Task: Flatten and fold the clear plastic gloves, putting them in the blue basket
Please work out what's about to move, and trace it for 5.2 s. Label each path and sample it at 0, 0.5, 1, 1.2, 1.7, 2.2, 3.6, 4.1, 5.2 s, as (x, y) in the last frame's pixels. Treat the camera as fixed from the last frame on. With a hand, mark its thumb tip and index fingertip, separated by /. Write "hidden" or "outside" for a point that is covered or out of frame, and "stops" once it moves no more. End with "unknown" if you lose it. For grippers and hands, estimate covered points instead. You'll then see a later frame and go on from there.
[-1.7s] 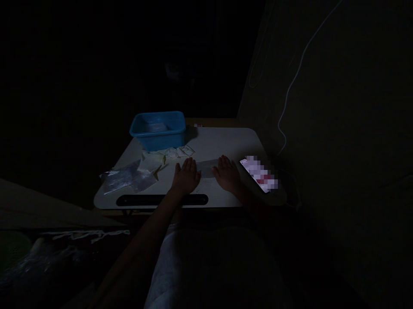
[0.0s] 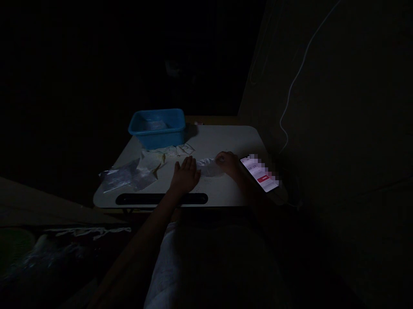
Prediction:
clear plastic glove: (208, 167) (205, 167) (203, 170) (205, 175) (210, 164) (207, 163) (208, 168) (212, 167) (212, 169)
left hand: (199, 171)/(195, 160) (193, 165)/(192, 158) (188, 166)/(186, 167) (195, 166)/(193, 167) (204, 164)/(200, 167) (201, 161)/(198, 165) (196, 168)/(203, 166) (204, 170)/(210, 158) (207, 171)/(208, 160)
right hand: (217, 160)/(215, 160) (217, 158)/(217, 159) (217, 153)/(212, 164) (211, 166)/(209, 167) (214, 159)/(214, 161) (214, 162)/(214, 163) (218, 159)/(213, 155) (220, 162)/(214, 155) (224, 168)/(219, 172)

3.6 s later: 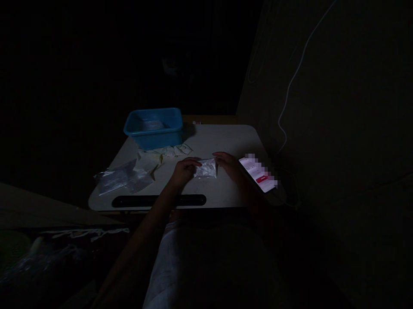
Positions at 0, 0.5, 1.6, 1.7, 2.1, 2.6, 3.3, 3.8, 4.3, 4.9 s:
left hand: (194, 168)/(201, 167) (203, 171)/(208, 158) (205, 172)/(207, 160) (205, 172)/(207, 160) (205, 174)/(205, 161) (204, 169)/(206, 158) (220, 173)/(210, 163) (221, 173)/(210, 163) (216, 171)/(207, 163) (208, 171)/(204, 163)
right hand: (216, 160)/(212, 155) (218, 162)/(212, 155) (223, 168)/(217, 172) (222, 168)/(216, 170) (205, 176)/(208, 163) (200, 184)/(208, 162) (206, 182)/(207, 163) stops

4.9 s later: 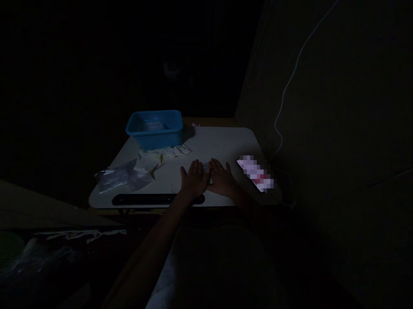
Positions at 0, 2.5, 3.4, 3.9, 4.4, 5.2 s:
right hand: (203, 183)/(208, 163) (208, 167)/(207, 168) (207, 166)/(208, 169) (208, 165)/(207, 166) (210, 157)/(209, 158) (209, 161)/(207, 162)

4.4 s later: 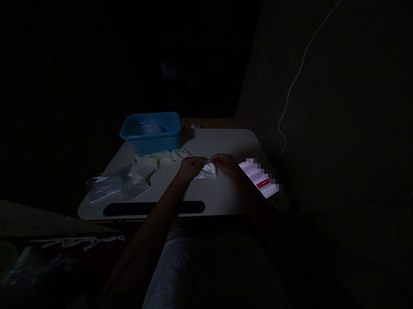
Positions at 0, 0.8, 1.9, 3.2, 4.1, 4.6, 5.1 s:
right hand: (211, 161)/(209, 161) (210, 164)/(207, 165) (213, 159)/(213, 161) (211, 159)/(212, 163) (208, 161)/(208, 165) (210, 163)/(208, 166) (208, 166)/(208, 169)

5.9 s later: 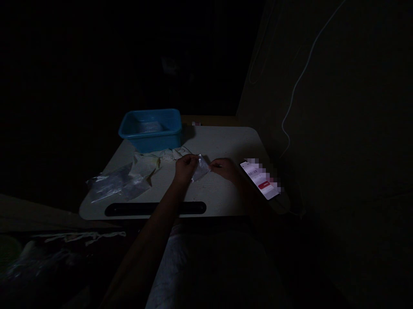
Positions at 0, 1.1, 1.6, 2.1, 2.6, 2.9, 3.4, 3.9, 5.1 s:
clear plastic glove: (201, 168) (208, 175) (208, 176) (209, 178) (205, 173) (203, 169) (204, 165) (204, 165) (208, 170)
left hand: (197, 159)/(198, 159) (203, 162)/(205, 159) (204, 166)/(204, 169) (205, 167)/(207, 168) (200, 161)/(202, 163) (197, 159)/(199, 160) (194, 156)/(195, 157) (196, 155)/(197, 156) (204, 165)/(205, 162)
right hand: (209, 168)/(209, 170) (210, 164)/(210, 167) (209, 165)/(211, 169) (208, 167)/(209, 169) (208, 167)/(209, 169) (209, 166)/(209, 169) (211, 161)/(210, 165) (207, 166)/(205, 156) (210, 164)/(211, 166)

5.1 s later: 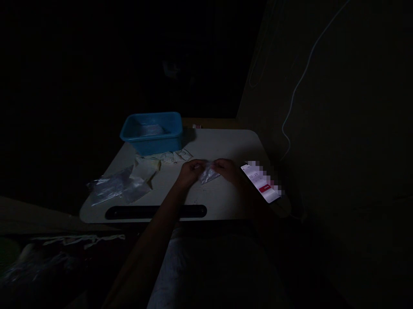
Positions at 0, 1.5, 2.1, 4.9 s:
clear plastic glove: (208, 173) (207, 165) (209, 167) (207, 161)
right hand: (210, 166)/(212, 168) (213, 163)/(212, 156) (212, 164)/(212, 154) (214, 163)/(218, 167)

